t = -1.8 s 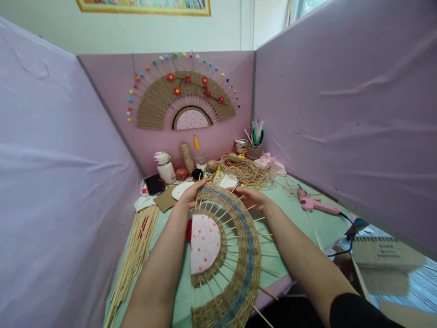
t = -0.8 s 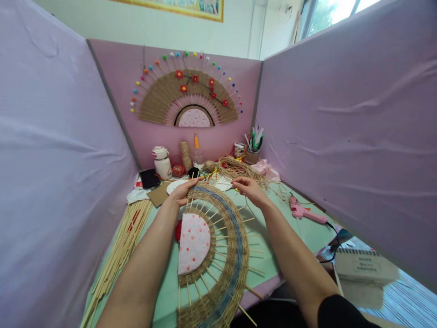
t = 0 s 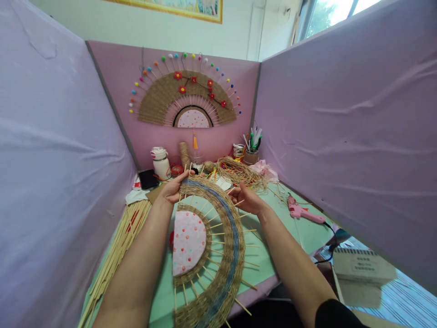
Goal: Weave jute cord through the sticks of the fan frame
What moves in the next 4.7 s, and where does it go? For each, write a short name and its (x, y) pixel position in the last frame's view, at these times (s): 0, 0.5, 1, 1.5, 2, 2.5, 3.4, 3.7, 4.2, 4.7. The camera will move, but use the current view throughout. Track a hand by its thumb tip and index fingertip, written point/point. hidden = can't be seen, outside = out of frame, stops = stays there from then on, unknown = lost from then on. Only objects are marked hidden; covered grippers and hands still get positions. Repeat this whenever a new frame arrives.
woven jute fan with blue stripe: (210, 245) (206, 239) (205, 239) (204, 237) (202, 232) (203, 230) (203, 227) (204, 227) (209, 232) (205, 213)
left hand: (189, 171)/(195, 171) (179, 166)/(185, 169) (176, 165)/(180, 168) (173, 164)/(178, 167) (166, 164)/(171, 166) (164, 164)/(169, 166) (159, 162)/(166, 164) (160, 164)/(167, 166) (170, 191)/(180, 193) (180, 209)/(184, 202)
right hand: (239, 178)/(228, 194) (234, 187)/(230, 192) (242, 189)/(238, 193) (243, 190)/(231, 202) (236, 201)/(232, 203) (240, 205)/(236, 205) (236, 215)/(234, 214) (236, 212)/(234, 212) (236, 207)/(240, 213) (235, 195)/(234, 200)

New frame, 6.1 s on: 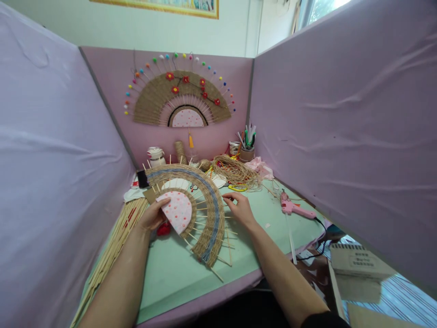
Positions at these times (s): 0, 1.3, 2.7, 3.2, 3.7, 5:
woven jute fan with blue stripe: (193, 204) (195, 206) (201, 218) stops
left hand: (172, 200)/(174, 197) (173, 201)/(176, 199) (177, 214)/(173, 206) (193, 208)/(191, 202) (227, 220)/(228, 218) (230, 225)/(231, 221)
right hand: (225, 198)/(222, 197) (224, 210)/(223, 210) (226, 218)/(227, 219) (226, 213)/(225, 217) (231, 215)/(226, 211) (229, 222)/(227, 212)

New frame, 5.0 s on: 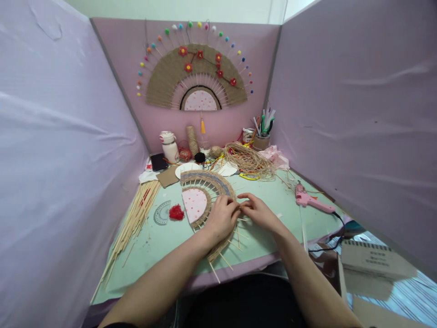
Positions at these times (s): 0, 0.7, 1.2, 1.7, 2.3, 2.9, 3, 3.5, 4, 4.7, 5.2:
woven jute fan with blue stripe: (210, 203) (212, 202) (214, 203) (215, 204) (219, 204) (215, 202) (215, 202) (218, 197) (212, 204) (187, 218) (189, 220)
pink hot glue gun: (307, 199) (307, 199) (307, 199) (306, 196) (305, 197) (288, 204) (288, 205) (290, 206) (272, 205) (220, 218) (219, 223)
left hand: (240, 210)/(241, 207) (239, 205)/(236, 207) (238, 211)/(239, 215) (240, 212)/(241, 209) (224, 226)/(228, 215) (239, 209)/(239, 209) (240, 209)/(239, 210) (236, 202)/(238, 203) (196, 181)/(194, 183) (172, 214)/(172, 215) (170, 217)/(170, 215)
right hand: (240, 208)/(237, 198) (245, 209)/(239, 190) (284, 204)/(279, 191) (306, 201)/(310, 196) (306, 204)/(301, 198) (291, 212)/(283, 205) (291, 213)/(283, 205) (293, 210)/(282, 206) (275, 211)/(260, 212) (224, 224)/(210, 233) (225, 231)/(208, 239)

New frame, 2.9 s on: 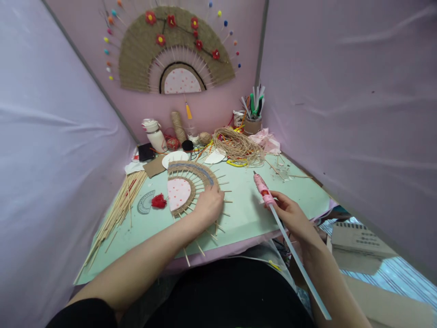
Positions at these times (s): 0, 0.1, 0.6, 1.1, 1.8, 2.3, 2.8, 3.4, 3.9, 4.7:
woven jute fan with blue stripe: (194, 191) (194, 191) (192, 187) (170, 197) (146, 211) stops
pink hot glue gun: (265, 192) (265, 192) (267, 194) (241, 195) (170, 215) (169, 221) (171, 220) (171, 219) (169, 220) (168, 221)
left hand: (218, 198)/(219, 198) (219, 197)/(220, 199) (211, 191)/(215, 192) (149, 173)/(151, 176) (128, 208)/(130, 208) (125, 211)/(128, 209) stops
right hand: (266, 200)/(262, 193) (266, 201)/(262, 193) (267, 199)/(261, 194) (242, 201)/(231, 201) (179, 218)/(171, 225) (180, 224)/(169, 231) (184, 220)/(175, 234) stops

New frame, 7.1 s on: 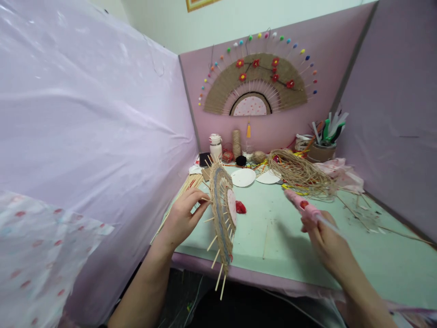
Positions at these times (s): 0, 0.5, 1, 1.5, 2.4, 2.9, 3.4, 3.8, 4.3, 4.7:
woven jute fan with blue stripe: (223, 210) (232, 209) (243, 209) (239, 200) (247, 203) (246, 202) (245, 206) stops
pink hot glue gun: (305, 210) (321, 226) stops
left hand: (208, 203)/(211, 203) (224, 204)/(228, 203) (243, 208)/(250, 205) (244, 195)/(248, 194) (253, 187)/(253, 154) (255, 186)/(255, 178) (254, 187)/(253, 180) (256, 189)/(253, 179) (258, 200)/(258, 171) (259, 200)/(258, 170)
right hand: (303, 217)/(299, 221) (302, 217)/(297, 207) (236, 190)/(238, 187) (231, 180)/(230, 184) (260, 179)/(255, 185) (269, 194)/(268, 195) (263, 201)/(264, 205) stops

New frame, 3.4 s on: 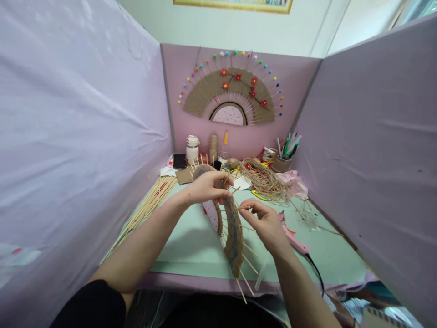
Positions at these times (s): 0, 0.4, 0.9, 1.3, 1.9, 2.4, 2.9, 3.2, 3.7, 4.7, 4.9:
left hand: (233, 196)/(232, 188) (234, 197)/(232, 187) (236, 208)/(237, 179) (237, 208)/(237, 178) (237, 208)/(239, 178) (239, 210)/(239, 178) (241, 210)/(240, 178) (241, 210)/(241, 178) (240, 210)/(241, 178) (240, 210)/(242, 176) (232, 210)/(232, 181)
right hand: (240, 209)/(240, 213) (239, 210)/(240, 214) (240, 210)/(240, 213) (238, 211)/(238, 213) (240, 214)/(242, 214) (248, 216)/(243, 214) (252, 216)/(245, 215) (252, 218)/(243, 214) (252, 218)/(242, 214) (260, 211)/(255, 198) (257, 203)/(249, 185)

